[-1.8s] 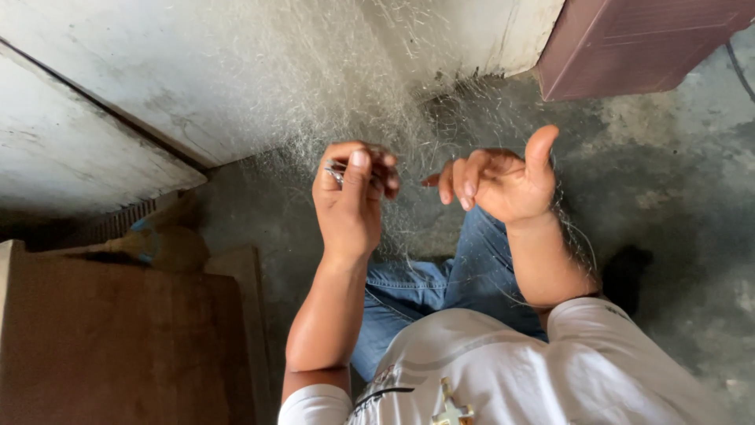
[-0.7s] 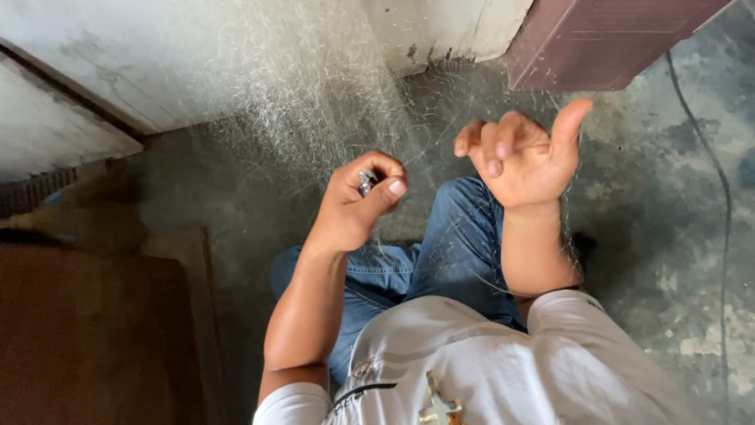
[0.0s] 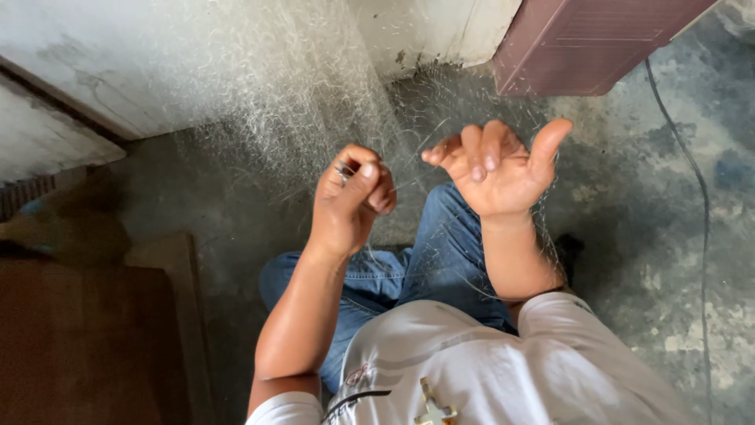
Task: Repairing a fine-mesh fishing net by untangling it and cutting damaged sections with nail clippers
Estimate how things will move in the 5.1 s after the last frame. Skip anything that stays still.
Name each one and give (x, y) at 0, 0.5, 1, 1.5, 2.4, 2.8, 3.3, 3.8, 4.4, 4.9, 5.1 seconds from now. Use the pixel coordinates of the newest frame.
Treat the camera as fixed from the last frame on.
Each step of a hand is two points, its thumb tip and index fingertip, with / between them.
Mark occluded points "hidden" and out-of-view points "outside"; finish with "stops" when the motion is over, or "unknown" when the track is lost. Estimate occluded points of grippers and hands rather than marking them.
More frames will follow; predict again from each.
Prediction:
metal nail clippers: (343, 172) (367, 159) (362, 163) (358, 156) (353, 166) (365, 170) (372, 178) (351, 173) (381, 213) (404, 172) (404, 171)
left hand: (371, 165)/(379, 171) (409, 149)/(415, 141) (404, 158)/(404, 170) (393, 151)/(399, 157) (391, 145)/(388, 152) (406, 156)/(402, 170) (414, 175)/(413, 181) (392, 165)/(391, 175) (357, 196)/(400, 179) (401, 173)/(393, 146) (401, 174)/(394, 145)
right hand: (569, 130)/(492, 172) (562, 135)/(479, 178) (562, 126)/(486, 176) (551, 116)/(489, 156) (562, 141)/(497, 157) (552, 137)/(511, 147) (564, 151)/(527, 157) (530, 161)/(498, 164) (522, 162)/(493, 168) (514, 171)/(489, 174) (512, 170)/(487, 175)

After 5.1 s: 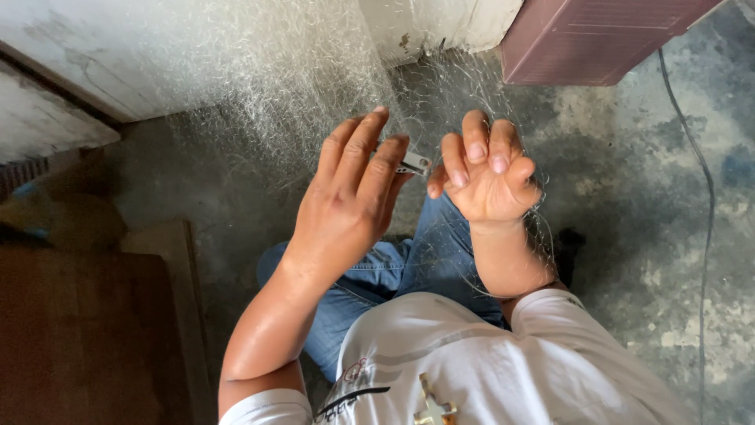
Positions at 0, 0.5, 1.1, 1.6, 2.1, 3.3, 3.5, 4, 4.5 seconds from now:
translucent fine-mesh fishing net: (324, 77) (328, 80) (326, 81) (327, 82) (331, 85) (339, 97) (338, 99) (334, 106) (335, 110)
metal nail clippers: (410, 164) (400, 177) (408, 167) (415, 171) (367, 157) (392, 204) (369, 209) (413, 209) (428, 211)
left hand: (408, 167)/(401, 136) (397, 179)/(392, 151) (404, 167)/(399, 140) (406, 167)/(406, 150) (374, 172)/(368, 152) (420, 203)/(397, 189) (376, 218)/(378, 204) (427, 224)/(420, 189) (443, 229)/(431, 194)
right hand: (526, 167)/(499, 171) (524, 164)/(499, 170) (522, 167)/(495, 170) (521, 168)/(497, 171) (548, 153)/(519, 157) (550, 156)/(525, 156) (551, 163)/(524, 165) (553, 183)/(524, 178) (546, 193)/(522, 187)

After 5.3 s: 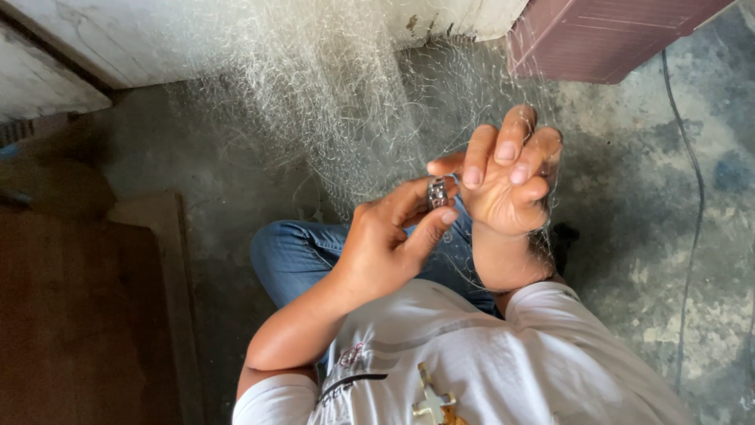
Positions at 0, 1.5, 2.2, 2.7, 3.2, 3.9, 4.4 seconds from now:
translucent fine-mesh fishing net: (348, 83) (347, 85) (341, 88) (342, 89) (344, 89) (346, 91) (344, 12)
metal nail clippers: (438, 192) (436, 192) (428, 186) (427, 185) (431, 184) (433, 190) (412, 246)
left hand: (450, 212)/(450, 187) (449, 208)/(451, 198) (441, 200)/(440, 183) (438, 199)/(441, 186) (440, 199)/(441, 186) (440, 200)/(444, 202) (415, 251)/(419, 260)
right hand: (542, 191)/(522, 177) (551, 178)/(524, 170) (529, 189)/(511, 176) (534, 177)/(513, 169) (527, 178)/(507, 169) (535, 175)/(513, 167) (650, 58)/(592, 41)

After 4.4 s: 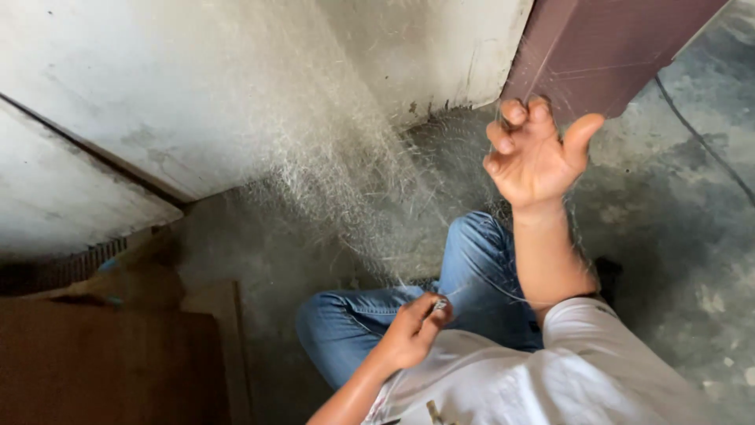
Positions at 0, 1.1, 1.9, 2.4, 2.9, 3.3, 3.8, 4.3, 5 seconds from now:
translucent fine-mesh fishing net: (348, 130) (326, 137) (285, 130) (278, 128) (293, 137) (308, 131) (319, 133) (314, 138) (314, 157)
metal nail clippers: (439, 305) (277, 249) (272, 288) (234, 308) (273, 268) (281, 247) (279, 244) (268, 242) (281, 256)
left hand: (442, 309)/(449, 318) (300, 237)/(308, 232) (301, 270)/(310, 267) (269, 287)/(278, 284) (298, 252)/(310, 247) (302, 233)/(314, 229) (300, 226)/(312, 218) (292, 222)/(302, 217) (316, 239)/(326, 235)
right hand: (594, 118)/(538, 116) (470, 117)/(397, 135) (394, 115)/(409, 127) (268, 187)/(267, 181) (461, 52)/(311, 84) (543, 23)/(434, 29) (592, 28)/(488, 33) (605, 36)/(491, 44) (605, 129)/(512, 94)

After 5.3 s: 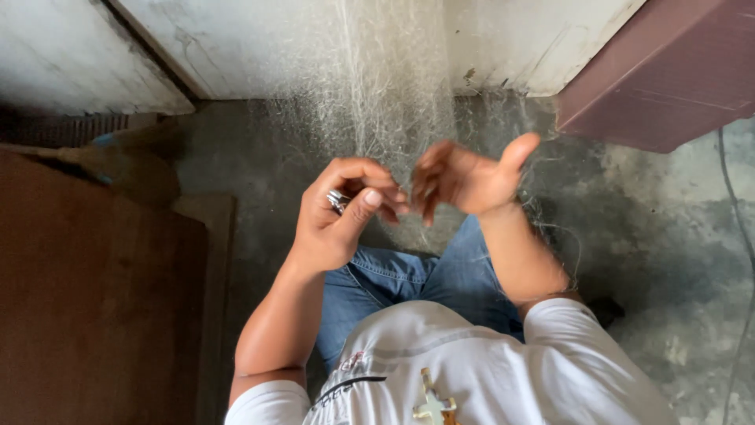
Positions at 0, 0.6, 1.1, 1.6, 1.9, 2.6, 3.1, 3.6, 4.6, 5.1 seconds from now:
translucent fine-mesh fishing net: (383, 94) (397, 109) (407, 111) (397, 113) (385, 120) (389, 132) (387, 130) (393, 125) (394, 127) (398, 134)
metal nail clippers: (337, 201) (342, 214) (392, 213) (310, 228) (294, 227) (313, 240) (303, 238) (296, 211) (326, 220) (312, 228)
left hand: (377, 194)/(384, 178) (370, 194)/(348, 144) (433, 218)/(435, 209) (330, 233)/(338, 236) (304, 223)/(313, 223) (349, 234)/(349, 226) (332, 237)/(335, 231) (317, 206)/(326, 182) (355, 224)/(365, 220) (343, 226)/(349, 212)
right hand: (539, 141)/(426, 164) (555, 177)/(460, 227) (533, 245)/(452, 215) (556, 160)/(464, 209) (542, 165)/(431, 215) (449, 234)/(436, 231) (519, 187)/(451, 202) (446, 211)/(429, 202) (464, 195)/(458, 192) (456, 213)/(452, 211)

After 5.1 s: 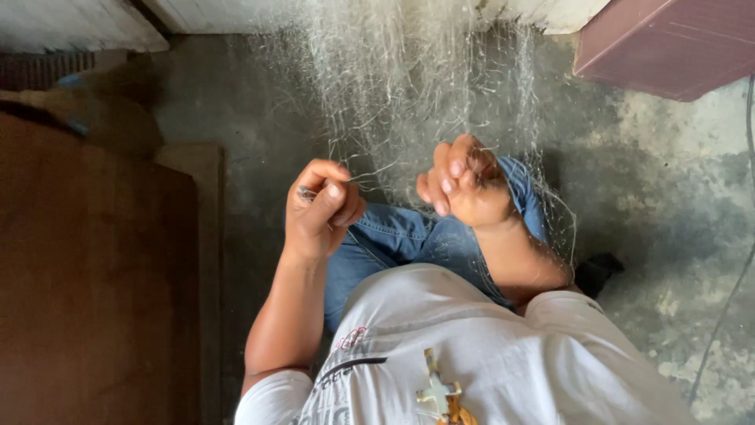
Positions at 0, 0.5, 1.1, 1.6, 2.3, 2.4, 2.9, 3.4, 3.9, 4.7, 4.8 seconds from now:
translucent fine-mesh fishing net: (401, 83) (415, 86) (422, 100) (429, 113) (423, 158) (424, 165) (438, 183) (439, 160) (421, 134) (429, 97) (419, 98)
metal nail clippers: (306, 192) (297, 189) (320, 200) (342, 230) (380, 274) (387, 275) (389, 289) (365, 289) (342, 240) (415, 215) (421, 221)
left hand: (339, 190)/(346, 174) (317, 172)/(318, 143) (338, 194)/(356, 186) (359, 230)/(375, 229) (381, 239)/(413, 231) (382, 245)/(418, 234) (396, 260)/(419, 248) (381, 258)/(393, 248) (359, 206)/(370, 199) (432, 214)/(428, 209) (445, 218)/(438, 202)
right hand: (465, 177)/(460, 174) (480, 181)/(472, 181) (592, 154)/(512, 171) (647, 154)/(562, 187) (635, 216)/(483, 217) (651, 222)/(489, 226) (706, 279)/(533, 310) (647, 216)/(513, 255) (600, 223)/(490, 215) (595, 170)/(473, 185) (589, 165)/(470, 181)

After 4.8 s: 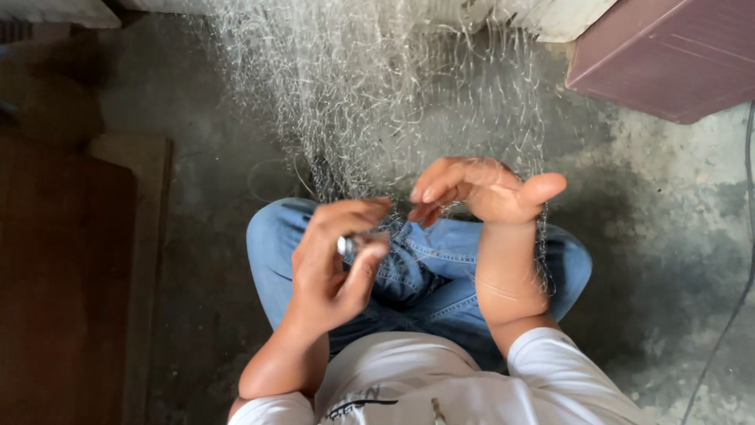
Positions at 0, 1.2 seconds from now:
translucent fine-mesh fishing net: (366, 89) (346, 80)
metal nail clippers: (352, 244) (441, 390)
left hand: (382, 242)/(376, 221) (425, 410)/(468, 391)
right hand: (568, 187)/(428, 195) (574, 175)/(462, 181)

